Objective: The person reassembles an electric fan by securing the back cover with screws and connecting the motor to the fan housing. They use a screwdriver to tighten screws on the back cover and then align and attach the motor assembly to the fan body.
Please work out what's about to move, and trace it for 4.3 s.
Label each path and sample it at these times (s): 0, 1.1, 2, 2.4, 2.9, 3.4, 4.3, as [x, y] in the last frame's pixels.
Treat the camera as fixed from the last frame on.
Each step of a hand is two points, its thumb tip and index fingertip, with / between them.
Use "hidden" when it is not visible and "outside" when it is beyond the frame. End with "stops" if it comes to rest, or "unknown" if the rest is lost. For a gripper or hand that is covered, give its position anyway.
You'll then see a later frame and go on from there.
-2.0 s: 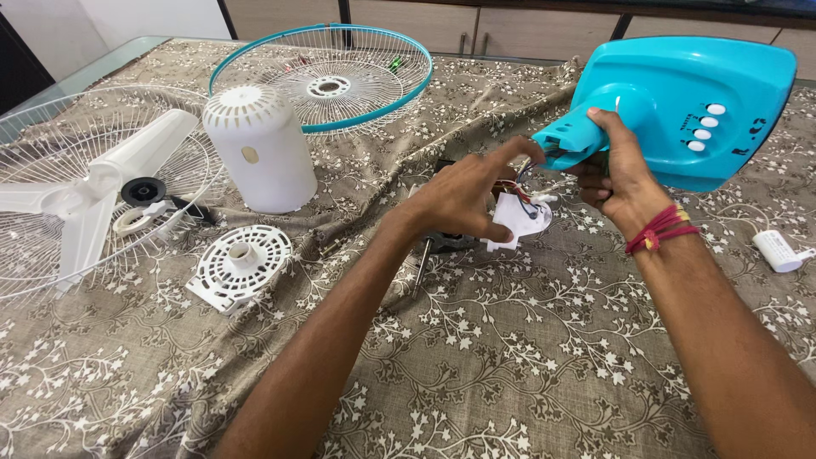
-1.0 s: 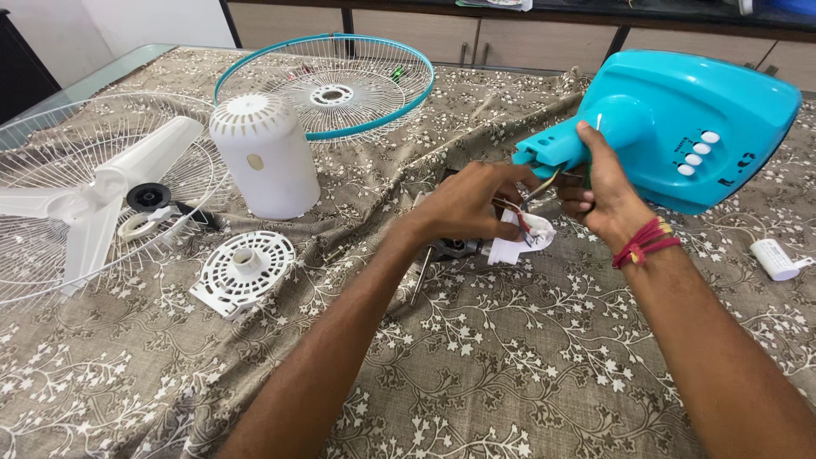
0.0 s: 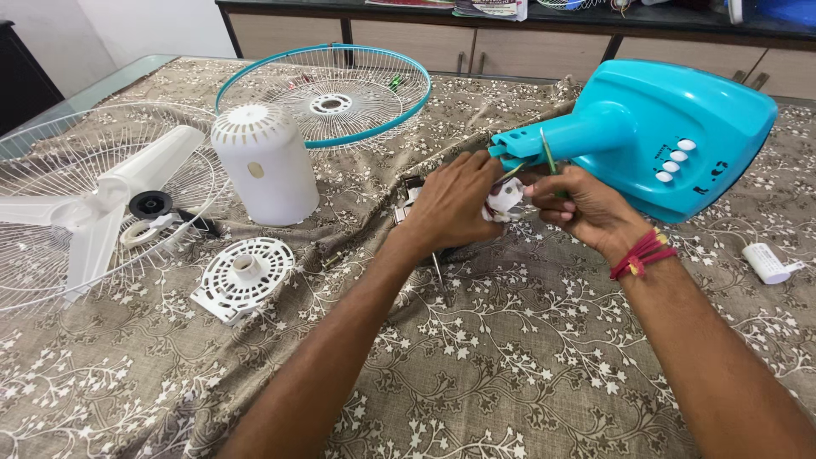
teal fan base with neck: [650, 138] [638, 140] [631, 143] [633, 146] [644, 149] [686, 189] [671, 185]
fan motor with white bracket: [436, 224] [412, 225] [433, 230] [421, 244] stops
green screwdriver: [549, 158] [542, 162] [536, 185] [534, 199] [545, 191] [555, 200] [559, 193]
left hand: [495, 230]/[492, 180] [474, 219]/[481, 183] [467, 204]/[442, 216] [478, 211]/[433, 221] [477, 222]/[433, 222] [483, 230]/[437, 207] [466, 215]/[461, 207]
right hand: [530, 185]/[533, 179] [508, 176]/[520, 179] [500, 220]/[508, 210] [509, 186]/[508, 198] [504, 197]/[512, 203] [503, 203]/[521, 213] [505, 195]/[519, 203]

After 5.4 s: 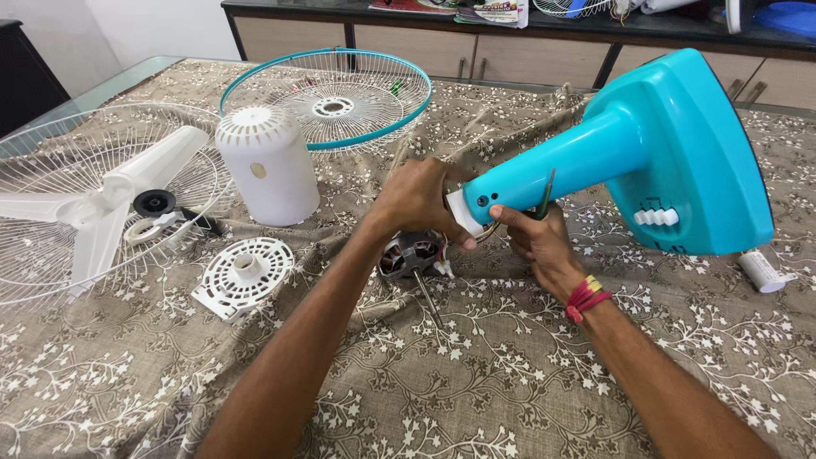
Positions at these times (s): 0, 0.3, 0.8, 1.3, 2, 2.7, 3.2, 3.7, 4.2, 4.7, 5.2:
teal fan base with neck: [650, 156] [653, 154] [651, 155] [649, 156] [649, 155] [646, 148] [645, 152] [638, 151] [612, 153] [605, 152] [618, 152]
green screwdriver: [546, 199] [550, 201] [551, 204] [548, 206] [544, 206] [538, 228] [541, 292] [523, 296] [478, 291] stops
left hand: [468, 252]/[470, 180] [477, 226]/[470, 189] [475, 223]/[470, 182] [475, 222]/[475, 194] [475, 220]/[466, 213] [475, 216]/[457, 211] [475, 214]/[459, 215] [476, 213]/[457, 212] [477, 214]/[458, 205] [477, 215]/[454, 212] [477, 215]/[457, 214]
right hand: [497, 213]/[516, 221] [499, 214]/[515, 218] [501, 215]/[514, 221] [502, 217]/[515, 220] [500, 217]/[514, 223] [537, 190]/[523, 216] [523, 295]/[537, 274] [511, 300]/[523, 277] [507, 305]/[513, 288] [502, 315]/[503, 296] [503, 316]/[504, 298]

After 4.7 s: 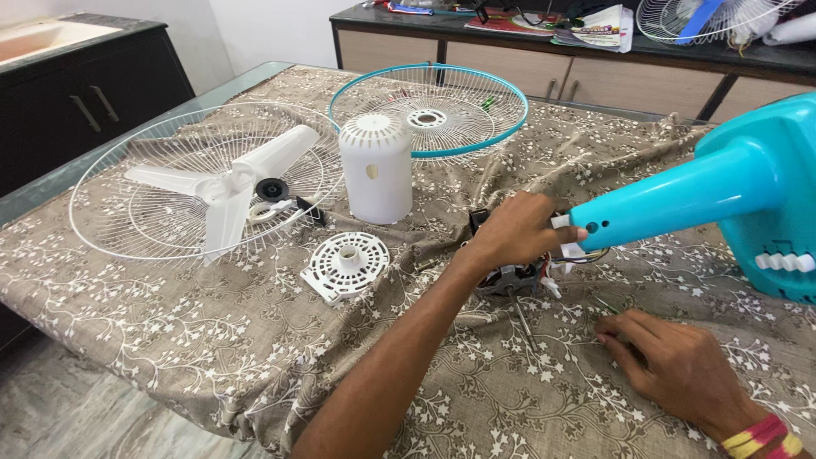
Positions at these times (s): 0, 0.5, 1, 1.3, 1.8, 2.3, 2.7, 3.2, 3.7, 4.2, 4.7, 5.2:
teal fan base with neck: [752, 191] [768, 193] [743, 183] [721, 183] [753, 187] [769, 188] [754, 187] [746, 182] [745, 188] [770, 189] [788, 190] [799, 187]
fan motor with white bracket: [513, 273] [513, 272] [517, 275] [515, 272] [516, 274] [515, 274] [517, 274] [518, 272] [494, 238] [492, 225] [493, 226] [492, 217]
left hand: [587, 239]/[557, 233] [587, 239]/[561, 235] [587, 239]/[552, 229] [561, 241]/[560, 228] [591, 238]/[566, 232] [593, 240]/[565, 230] [594, 241]/[570, 224] [593, 239]/[566, 227] [589, 243]/[565, 222] [588, 242]/[571, 225] [590, 240]/[572, 218] [592, 236]/[569, 220]
right hand: [600, 345]/[604, 326] [603, 346]/[606, 328] [544, 164]/[549, 152] [536, 201]/[540, 193] [605, 270]/[606, 234] [551, 273]/[546, 252] [589, 232]/[588, 208] [641, 271]/[642, 236] [488, 291]/[482, 279] [418, 269]/[413, 264] [423, 269]/[410, 254] [494, 267]/[462, 255]

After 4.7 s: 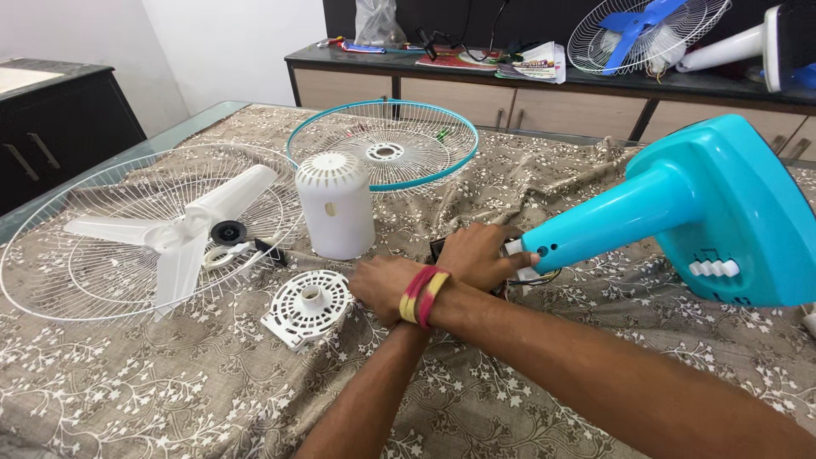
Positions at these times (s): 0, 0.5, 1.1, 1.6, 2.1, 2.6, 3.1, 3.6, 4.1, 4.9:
teal fan base with neck: [695, 208] [703, 205] [715, 215] stops
fan motor with white bracket: [449, 258] [446, 249] [475, 303] stops
long metal bolt: hidden hidden [587, 385] [610, 381] [606, 382] [624, 380] [627, 364] [629, 367] [632, 362] [650, 375]
right hand: [384, 306]/[370, 292] [447, 303]/[415, 294] [597, 392]/[581, 370] [611, 393]/[605, 368] [615, 394]/[597, 372] [630, 387]/[612, 340] [637, 368]/[631, 343] [642, 365]/[622, 360] [637, 369]/[626, 362] [631, 381]/[629, 359]

